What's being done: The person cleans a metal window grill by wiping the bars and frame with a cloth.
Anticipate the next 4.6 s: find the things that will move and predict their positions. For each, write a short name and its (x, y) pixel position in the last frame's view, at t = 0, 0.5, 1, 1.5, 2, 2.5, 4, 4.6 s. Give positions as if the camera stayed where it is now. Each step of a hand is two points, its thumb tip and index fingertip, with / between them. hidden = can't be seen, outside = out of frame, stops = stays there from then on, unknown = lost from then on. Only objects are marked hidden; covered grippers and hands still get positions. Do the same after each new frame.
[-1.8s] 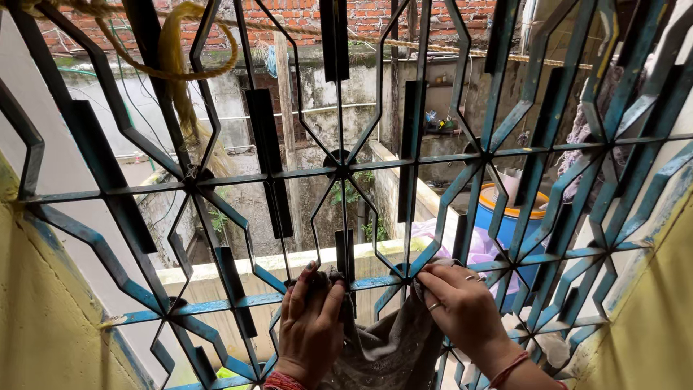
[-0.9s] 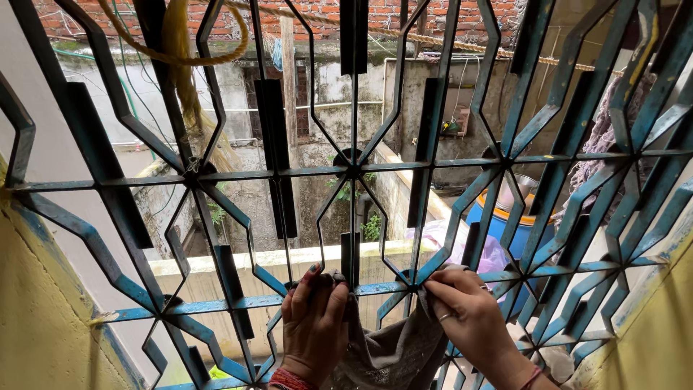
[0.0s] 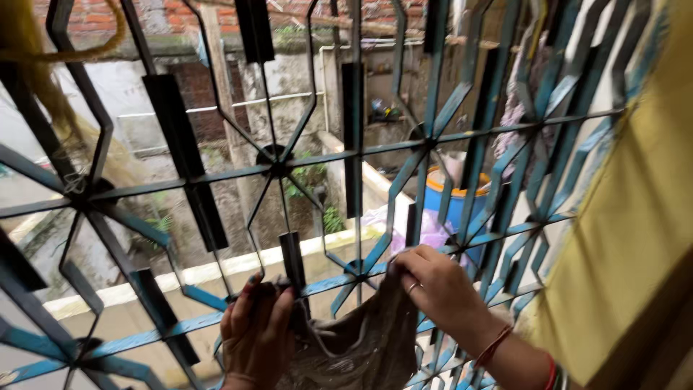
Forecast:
gray cleaning cloth: (360, 349) (400, 341) (367, 340) (362, 343) (367, 340) (392, 320) (415, 310) (438, 300)
left hand: (286, 317)/(289, 292) (300, 302)/(302, 288) (296, 309)/(294, 288) (291, 314)/(287, 295) (292, 319)/(290, 294) (296, 301)/(294, 273) (395, 252)/(409, 232) (396, 257)/(411, 237)
right hand: (402, 278)/(394, 261) (466, 299)/(448, 279) (430, 249)/(429, 241) (424, 270)/(421, 252) (462, 264)/(449, 248) (506, 242)/(507, 231) (479, 248)/(470, 239) (496, 247)/(505, 245)

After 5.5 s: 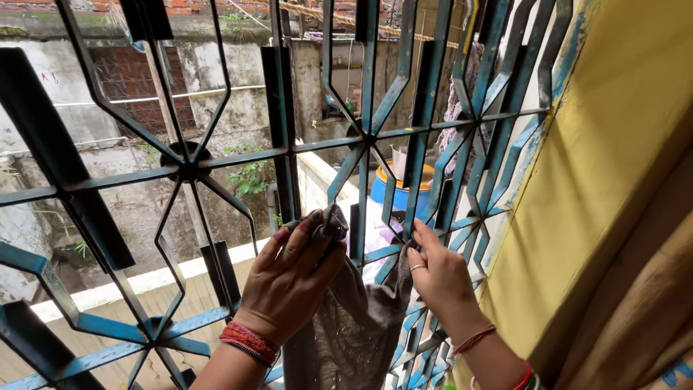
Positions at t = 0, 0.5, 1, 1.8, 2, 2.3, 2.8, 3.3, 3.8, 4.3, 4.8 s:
gray cleaning cloth: (352, 325) (352, 320) (359, 314) (357, 333) (355, 331) (355, 332) (376, 311) (362, 319) (384, 305) (374, 313) (393, 304)
right hand: (411, 247)/(417, 219) (411, 247)/(419, 221) (409, 243)/(415, 222) (406, 247)/(405, 232) (408, 249)/(409, 244) (410, 259)/(407, 245) (452, 234)/(453, 218) (436, 242)/(435, 225) (480, 232)/(478, 218) (452, 239)/(450, 233) (465, 232)/(468, 228)

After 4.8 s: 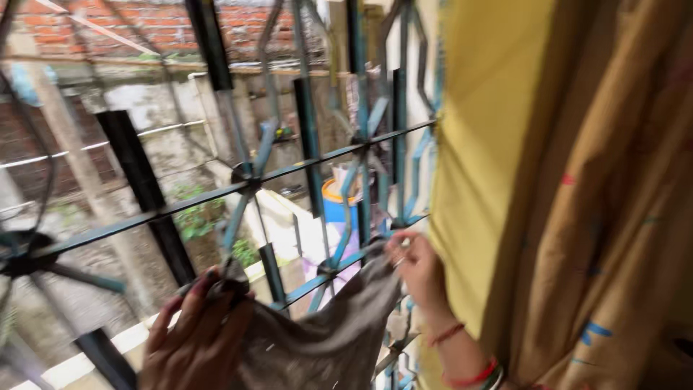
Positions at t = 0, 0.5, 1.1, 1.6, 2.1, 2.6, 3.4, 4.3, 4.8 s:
gray cleaning cloth: (325, 341) (321, 349) (323, 332) (321, 310) (324, 306) (324, 313) (339, 315) (356, 265) (340, 285)
left hand: (231, 322)/(243, 293) (240, 324)/(248, 296) (240, 329)/(244, 302) (239, 330)/(247, 307) (239, 330)/(247, 308) (239, 324)/(249, 302) (236, 323)/(241, 300) (251, 259)/(256, 254) (243, 262)/(255, 248)
right hand: (388, 246)/(391, 241) (394, 255)/(391, 243) (400, 232)/(397, 216) (386, 159)/(388, 146) (374, 171)/(380, 151) (372, 174)/(388, 173) (419, 213)/(429, 211) (419, 173)/(419, 145) (412, 225)/(405, 209)

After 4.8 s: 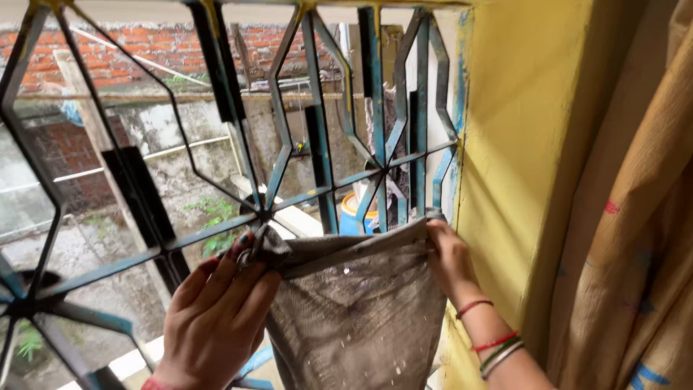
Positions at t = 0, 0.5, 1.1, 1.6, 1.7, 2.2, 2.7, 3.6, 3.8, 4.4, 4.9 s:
gray cleaning cloth: (357, 309) (371, 276) (392, 256) (386, 229) (381, 240) (373, 256) (351, 255) (366, 265) (371, 261) (360, 254) (349, 271)
left hand: (260, 286)/(271, 272) (261, 281)/(269, 270) (263, 283)/(270, 282) (266, 277)/(275, 258) (265, 277)/(274, 257) (265, 272)/(272, 259) (264, 258)/(269, 246) (265, 278)/(271, 260) (268, 283)/(271, 267) (272, 277)/(276, 261) (262, 283)/(270, 268)
right hand: (433, 244)/(425, 228) (458, 186)/(456, 163) (472, 133)/(470, 110) (458, 79)/(468, 57) (453, 102)/(466, 84) (449, 97)/(450, 79) (382, 129)/(374, 117) (424, 130)/(433, 122) (439, 134)/(442, 124) (407, 61)/(420, 49) (393, 131)/(405, 116)

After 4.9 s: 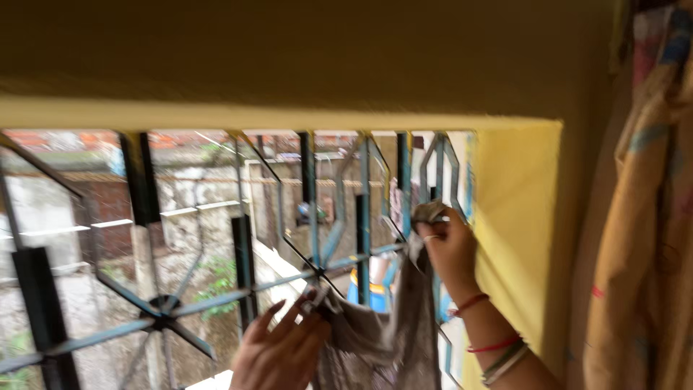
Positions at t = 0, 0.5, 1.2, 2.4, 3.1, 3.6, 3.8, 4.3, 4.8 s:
gray cleaning cloth: (384, 336) (384, 316) (371, 344) (336, 340) (322, 325) (314, 354) (313, 334) (318, 335) (314, 358)
left hand: (314, 339)/(322, 326) (318, 328)/(323, 323) (306, 339)/(314, 305) (225, 291)/(216, 244) (223, 288)/(213, 237) (222, 294)/(220, 243) (212, 300)/(207, 250) (210, 293)/(203, 248) (209, 296)/(204, 253)
right hand: (422, 222)/(430, 211) (402, 151)/(416, 153) (421, 230)/(421, 218) (420, 249)/(416, 229) (372, 194)/(383, 189) (385, 248)/(391, 236) (384, 202)/(388, 198) (371, 165)/(384, 174) (365, 237)/(373, 234)

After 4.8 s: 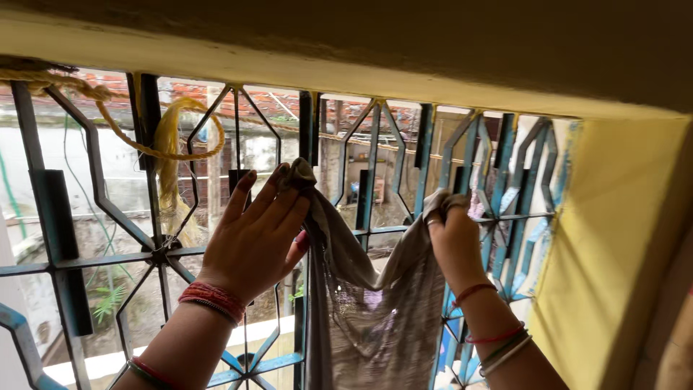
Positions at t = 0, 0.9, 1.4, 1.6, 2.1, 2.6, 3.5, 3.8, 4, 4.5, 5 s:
gray cleaning cloth: (377, 303) (377, 298) (363, 283) (360, 278) (366, 303) (358, 302) (330, 322) (334, 302) (319, 298) (321, 322) (301, 365)
left hand: (304, 233)/(303, 198) (313, 231)/(311, 194) (307, 236)/(306, 200) (304, 235)/(303, 199) (307, 236)/(307, 201) (286, 234)/(286, 198) (251, 239)/(250, 198) (258, 241)/(255, 200) (259, 235)/(256, 196) (250, 237)/(248, 196) (230, 261)/(234, 237)
right hand: (434, 210)/(442, 210) (426, 195)/(440, 201) (434, 154)/(430, 144) (392, 135)/(400, 131) (397, 201)/(410, 196) (413, 179)/(409, 171) (383, 236)/(396, 224) (401, 158)/(393, 167) (385, 123)/(390, 133) (347, 184)/(363, 196) (359, 196)/(349, 193)

